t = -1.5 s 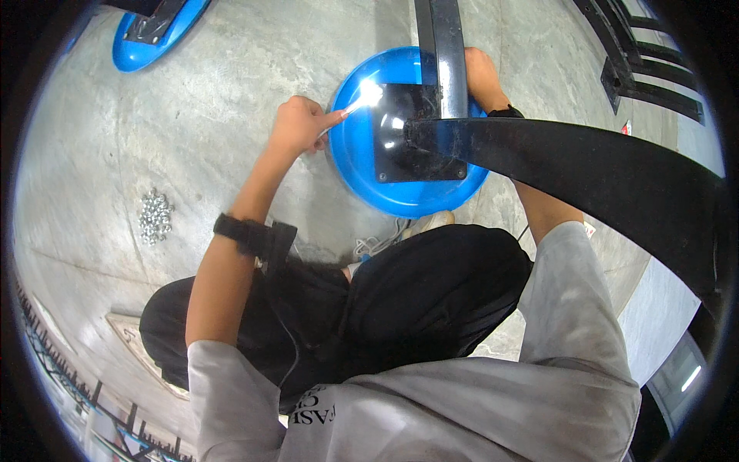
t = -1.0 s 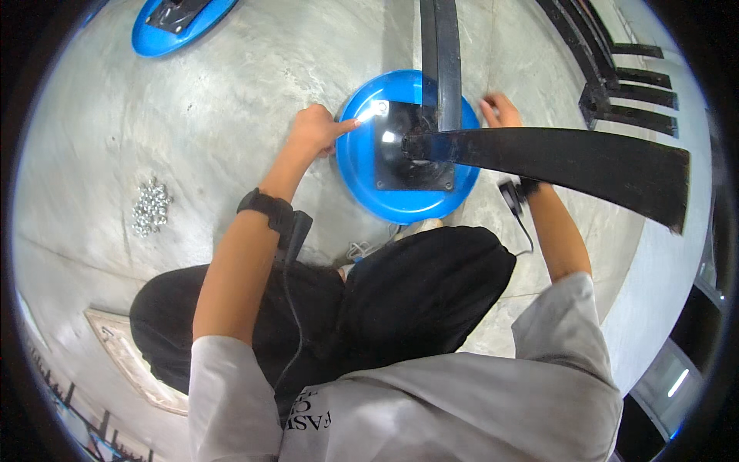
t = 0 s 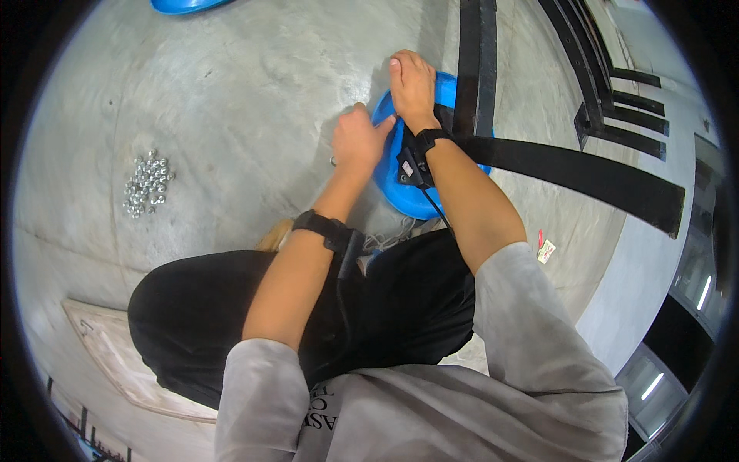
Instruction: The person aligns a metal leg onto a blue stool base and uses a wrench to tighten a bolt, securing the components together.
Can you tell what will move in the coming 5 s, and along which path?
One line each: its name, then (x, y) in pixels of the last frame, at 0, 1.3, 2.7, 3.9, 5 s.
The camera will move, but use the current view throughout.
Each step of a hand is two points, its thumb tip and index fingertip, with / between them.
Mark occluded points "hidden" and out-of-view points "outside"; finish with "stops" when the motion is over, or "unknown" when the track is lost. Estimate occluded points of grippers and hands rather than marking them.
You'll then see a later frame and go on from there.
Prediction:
silver combination wrench: (390, 117) (361, 139) (381, 133) (362, 164) (345, 236)
left hand: (390, 119)/(364, 126) (306, 86)/(320, 25) (369, 169)/(374, 111) (349, 146)/(351, 83) (387, 209)/(381, 205)
right hand: (395, 62)/(395, 58) (406, 59)/(406, 58) (393, 74)/(398, 67) (400, 73)/(402, 72) (400, 349)/(398, 333)

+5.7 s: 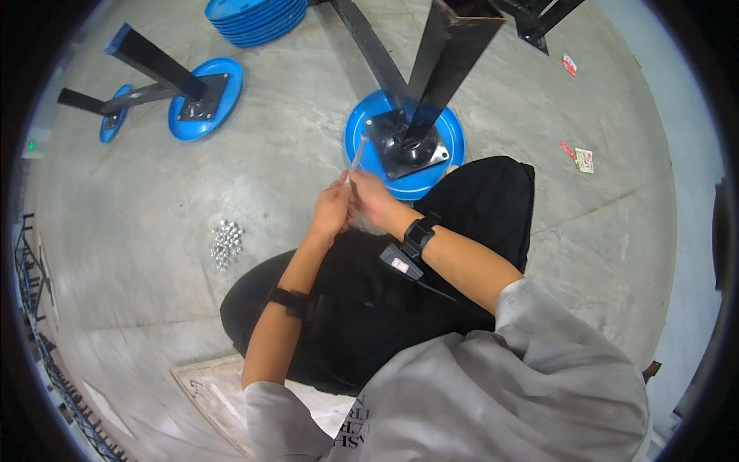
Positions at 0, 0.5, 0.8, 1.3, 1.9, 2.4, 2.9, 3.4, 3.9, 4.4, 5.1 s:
silver combination wrench: (356, 163) (358, 152) (360, 153) (377, 153) (381, 142) (351, 173) (338, 141) (337, 136) (338, 136) (353, 152) (379, 145)
left hand: (349, 186)/(355, 202) (348, 176)/(354, 183) (353, 177)/(360, 189) (379, 174)/(387, 176) (395, 163)/(406, 172) (339, 189)/(330, 208) (328, 146)/(317, 158) (325, 137)/(310, 146) (331, 138)/(309, 155) (348, 163)/(342, 184) (389, 171)/(399, 168)
right hand: (352, 171)/(342, 181) (352, 170)/(342, 177) (357, 167)/(348, 176) (379, 165)/(374, 174) (384, 156)/(384, 168) (358, 156)/(354, 173) (346, 182)/(349, 192) (347, 188)/(348, 193) (346, 188)/(350, 193) (358, 150)/(355, 154) (351, 160)/(350, 163)

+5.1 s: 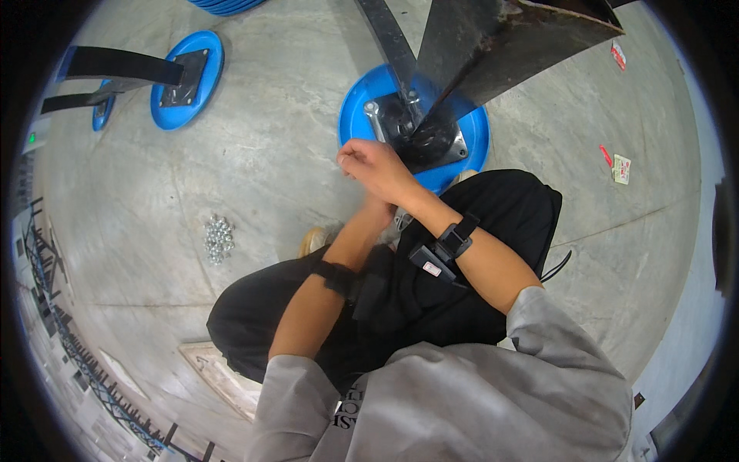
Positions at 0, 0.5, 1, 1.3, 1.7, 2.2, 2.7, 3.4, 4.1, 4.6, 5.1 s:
silver combination wrench: (379, 132) (367, 131) (337, 150) (325, 117) (331, 108) (333, 109) (366, 140) (322, 141) (328, 117) (331, 116) (336, 125)
left hand: (390, 165)/(402, 161) (370, 174)/(383, 168) (325, 156)/(312, 179) (311, 117)/(301, 124) (318, 105)/(304, 114) (321, 109)/(307, 117) (365, 153)/(370, 165) (315, 149)/(299, 177) (319, 118)/(286, 132) (324, 119)/(293, 134) (327, 131)/(305, 153)
right hand: (340, 158)/(340, 159) (324, 185)/(322, 177) (341, 143)/(335, 156) (328, 114)/(319, 122) (330, 111)/(320, 115) (332, 128)/(324, 135) (382, 163)/(387, 163) (367, 210)/(384, 203) (354, 199)/(363, 193) stops

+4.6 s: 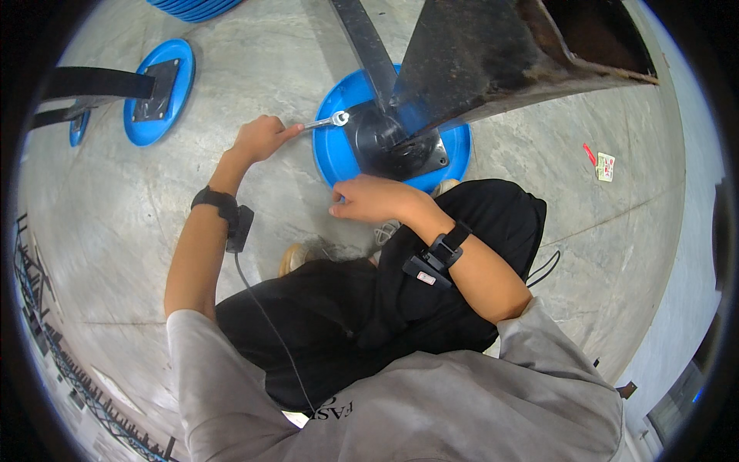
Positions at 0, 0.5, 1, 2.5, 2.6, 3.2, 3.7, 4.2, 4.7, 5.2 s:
silver combination wrench: (311, 125) (315, 134) (363, 148) (307, 121) (309, 120) (339, 158) (373, 144) (305, 142) (307, 115) (320, 102)
left hand: (303, 128)/(272, 144) (306, 140)/(285, 163) (383, 159)/(388, 169) (302, 127)/(267, 141) (300, 124)/(265, 138) (327, 171)/(340, 181) (401, 159)/(401, 162) (299, 150)/(287, 185) (301, 114)/(270, 121) (319, 97)/(286, 85)
right hand: (335, 212)/(344, 205) (332, 214)/(343, 207) (367, 301)/(377, 285) (333, 264)/(350, 255) (333, 264)/(349, 253) (344, 277)/(363, 268) (349, 267)/(354, 260) (341, 269)/(361, 260) (338, 268)/(358, 259) (337, 268)/(347, 256)

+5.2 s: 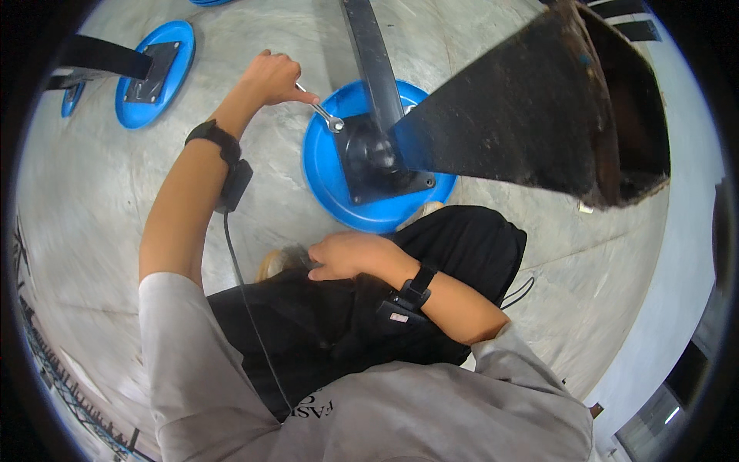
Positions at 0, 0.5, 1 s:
left hand: (314, 102)/(282, 85) (317, 92)/(295, 74) (321, 98)/(298, 81)

